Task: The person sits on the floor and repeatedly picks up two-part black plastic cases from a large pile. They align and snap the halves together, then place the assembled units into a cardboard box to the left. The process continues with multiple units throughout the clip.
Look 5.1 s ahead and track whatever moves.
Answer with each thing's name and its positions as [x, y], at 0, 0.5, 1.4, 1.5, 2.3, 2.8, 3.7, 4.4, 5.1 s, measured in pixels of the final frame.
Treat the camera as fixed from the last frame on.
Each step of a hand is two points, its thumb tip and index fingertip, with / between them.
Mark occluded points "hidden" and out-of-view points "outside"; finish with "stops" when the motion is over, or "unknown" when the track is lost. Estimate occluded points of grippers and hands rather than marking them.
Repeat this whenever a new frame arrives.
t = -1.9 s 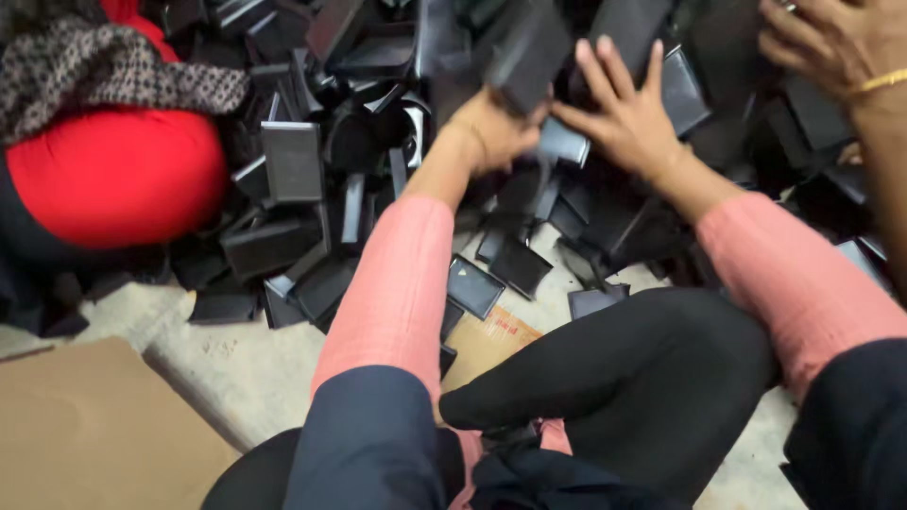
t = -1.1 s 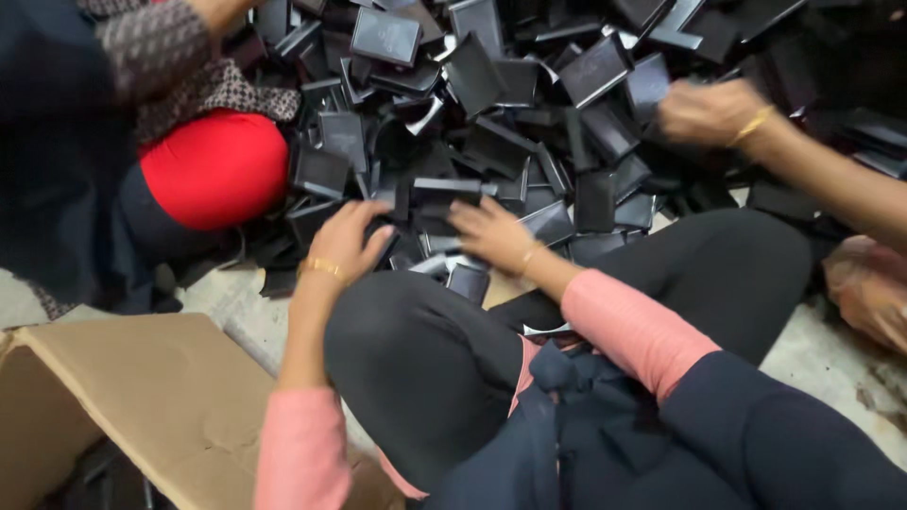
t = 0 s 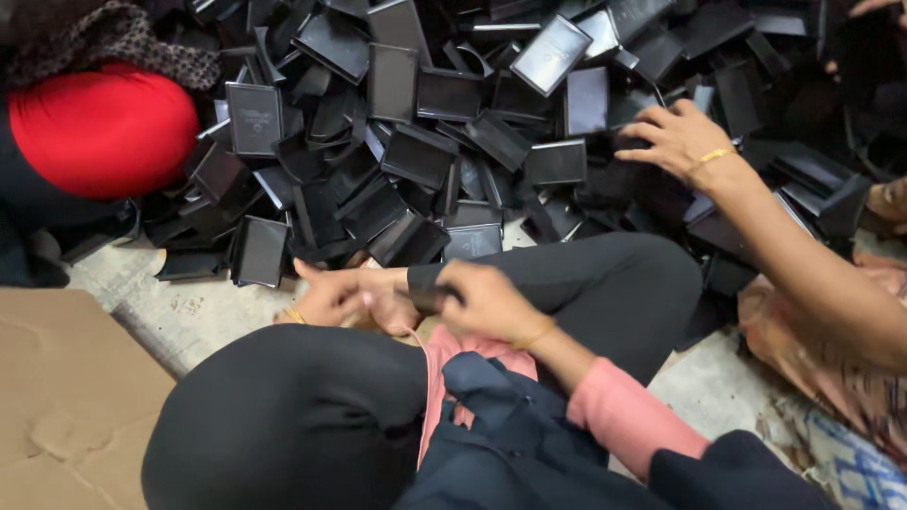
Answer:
black plastic case half: hidden hidden [429, 132] [435, 124] [415, 153] [441, 193] hidden hidden hidden
black plastic case lid: hidden hidden [478, 137] [480, 149] [427, 177] [450, 187] hidden hidden hidden
black plastic case half: hidden hidden hidden hidden hidden hidden hidden [360, 164] [396, 194]
black plastic case lid: hidden hidden hidden hidden hidden hidden hidden [520, 131] [409, 189]
left hand: [365, 278]/[371, 266] [439, 107]/[425, 92] [436, 171]/[421, 101] [435, 163]/[427, 96] [391, 121]/[419, 109] [436, 141]/[425, 156] [293, 129]/[285, 122] [356, 152]/[359, 118] [359, 165]/[424, 170]
right hand: [452, 302]/[448, 286] [483, 211]/[475, 184] [515, 165]/[556, 110] [499, 173]/[519, 124] [418, 211]/[447, 156] [478, 182]/[456, 190] [535, 92]/[535, 56] [524, 174]/[534, 120] [405, 240]/[418, 181]

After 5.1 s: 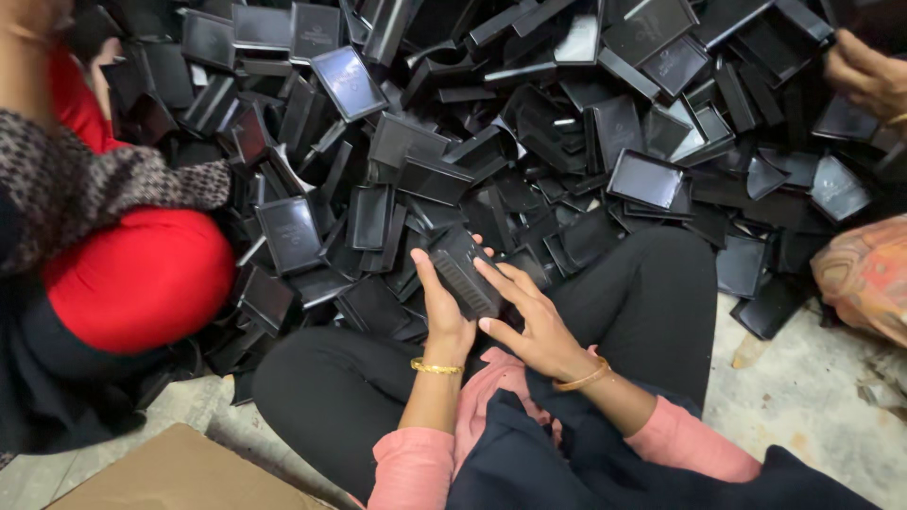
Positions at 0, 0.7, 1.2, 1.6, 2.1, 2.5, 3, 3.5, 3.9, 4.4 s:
black plastic case half: [459, 278] [471, 279] [499, 295] hidden hidden hidden hidden hidden hidden hidden
black plastic case lid: [471, 269] [480, 277] [505, 287] hidden hidden hidden hidden hidden hidden hidden
black plastic case half: hidden hidden hidden hidden hidden [441, 149] [377, 236] [429, 239] [479, 282] [492, 287]
black plastic case lid: hidden hidden hidden hidden hidden hidden hidden [525, 166] [520, 274] [503, 284]
left hand: [412, 256]/[473, 240] [437, 260]/[454, 230] [478, 257]/[462, 271] outside outside [439, 112]/[441, 79] [372, 245]/[356, 185] [399, 215]/[409, 194] [436, 252]/[471, 237] [454, 256]/[493, 236]
right hand: [486, 326]/[482, 264] [500, 326]/[489, 260] [509, 313]/[509, 283] [503, 284]/[480, 257] [454, 7]/outside [558, 123]/[530, 82] [522, 238]/[520, 216] [530, 197]/[539, 139] [507, 312]/[531, 236] [500, 321]/[511, 252]

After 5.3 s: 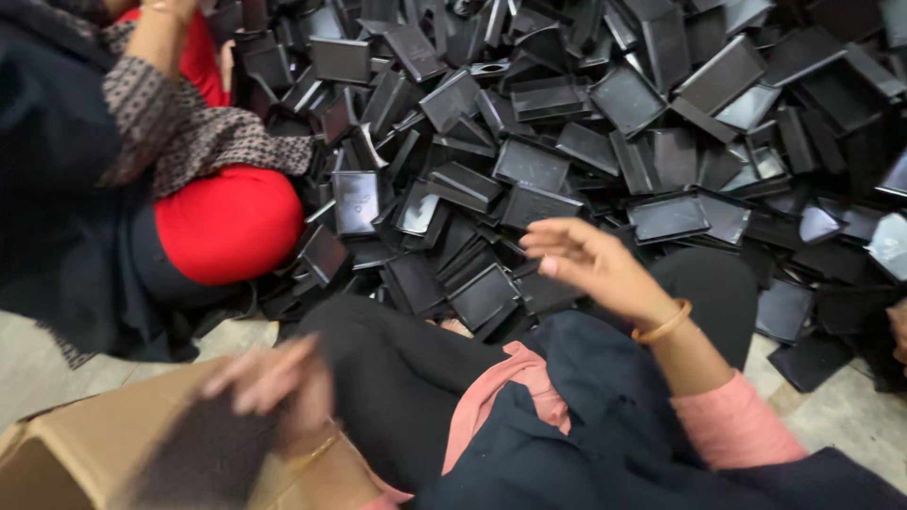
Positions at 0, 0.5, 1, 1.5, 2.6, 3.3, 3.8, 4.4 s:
black plastic case half: hidden [429, 207] [502, 262] [483, 286] hidden hidden hidden hidden
ribbed black plastic case half: hidden [541, 224] [562, 238] [498, 282] hidden hidden hidden hidden
black plastic case half: hidden hidden hidden hidden hidden [474, 264] [363, 292] [352, 303]
left hand: [221, 367]/[205, 399] [479, 199]/[462, 205] [481, 276]/[461, 233] [447, 259]/[473, 240] [135, 448]/[146, 426] [481, 254]/[477, 224] [333, 296]/[335, 259] [281, 301]/[325, 253]
right hand: [549, 269]/[535, 232] [558, 257]/[555, 207] [562, 266]/[575, 216] [501, 312]/[501, 256] [538, 270]/[530, 238] [608, 264]/[612, 248] [406, 257]/[392, 233] [501, 211]/[509, 187]

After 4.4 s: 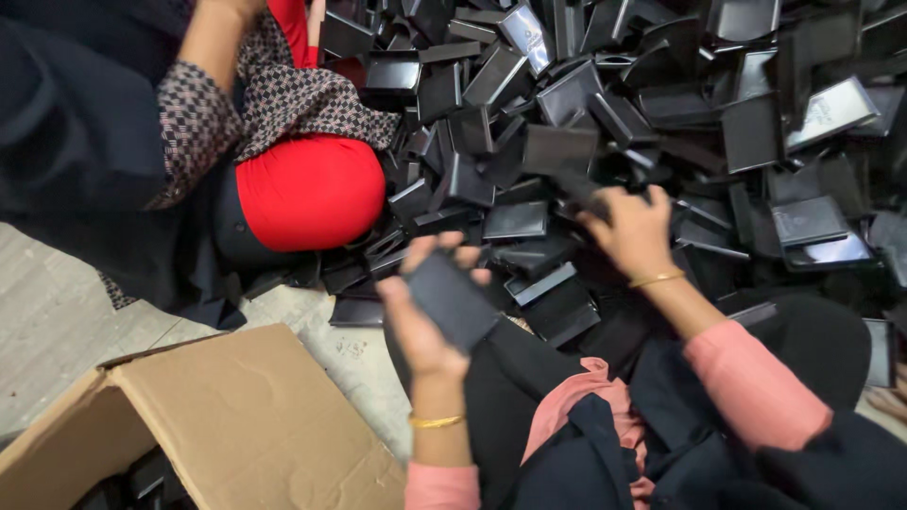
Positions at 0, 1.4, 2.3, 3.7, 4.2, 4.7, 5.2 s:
black plastic case half: [452, 299] [603, 343] hidden hidden hidden hidden hidden
black plastic case lid: [584, 195] [614, 345] hidden hidden hidden hidden hidden
ribbed black plastic case half: hidden hidden hidden hidden [661, 285] [617, 313] [593, 288]
black plastic case lid: hidden hidden hidden hidden [788, 253] [646, 313] [646, 272]
left hand: [382, 286]/[427, 241] [573, 292]/[614, 295] [309, 382]/[342, 362] [539, 228]/[549, 199] [652, 305]/[644, 278] [601, 263]/[627, 258] [557, 234]/[609, 238]
right hand: [589, 219]/[604, 196] [619, 402]/[630, 314] outside [623, 269]/[623, 229] [786, 304]/[857, 242] [639, 287]/[678, 246] [630, 310]/[661, 249]

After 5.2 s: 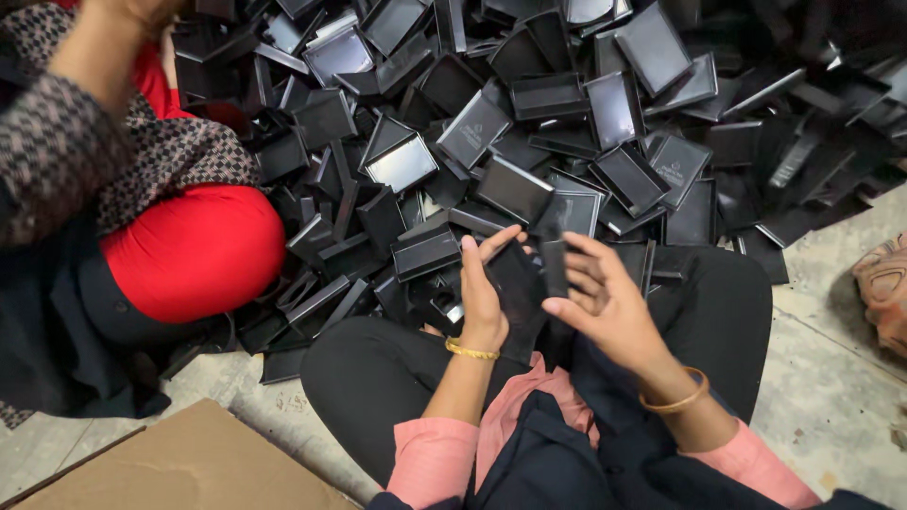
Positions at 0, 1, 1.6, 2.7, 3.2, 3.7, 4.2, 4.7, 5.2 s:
ribbed black plastic case half: [513, 286] [387, 363] hidden hidden hidden hidden hidden hidden hidden
black plastic case lid: [554, 264] [397, 358] hidden hidden hidden hidden hidden hidden hidden
black plastic case half: hidden hidden hidden [385, 221] [396, 214] [468, 226] [531, 294] [560, 314] [432, 334]
ribbed black plastic case half: hidden hidden hidden hidden outside [579, 85] [568, 253] [570, 311] [440, 329]
left hand: [467, 240]/[519, 233] [371, 286]/[361, 302] [526, 228]/[535, 205] [321, 198]/[364, 163] [341, 197]/[375, 162] [425, 189]/[462, 156] [499, 269]/[522, 231] [564, 295]/[550, 262] [398, 306]/[385, 306]
right hand: [545, 306]/[564, 237] [546, 338]/[521, 290] [589, 331]/[562, 284] outside outside [585, 117]/[576, 54] [566, 324]/[576, 221] [573, 338]/[542, 302] [564, 315]/[545, 268]

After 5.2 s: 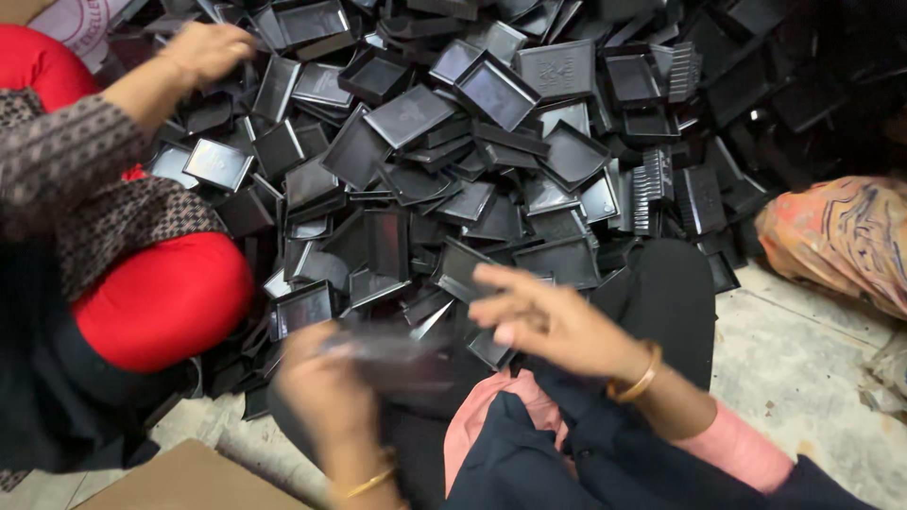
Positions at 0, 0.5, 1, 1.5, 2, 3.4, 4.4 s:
black plastic case half: hidden hidden [434, 322] [473, 308] [492, 325] hidden hidden
ribbed black plastic case half: hidden hidden [549, 265] [488, 311] [495, 317] hidden hidden
left hand: [351, 337]/[341, 338] [405, 210]/[415, 176] [411, 308]/[410, 270] [424, 293]/[439, 255] [471, 305]/[450, 318] [453, 265]/[469, 219] outside
right hand: [504, 327]/[485, 283] [492, 259]/[504, 233] [578, 305]/[564, 258] [491, 366]/[495, 299] [522, 335]/[509, 318] [506, 334]/[514, 250] [450, 218]/[455, 184]

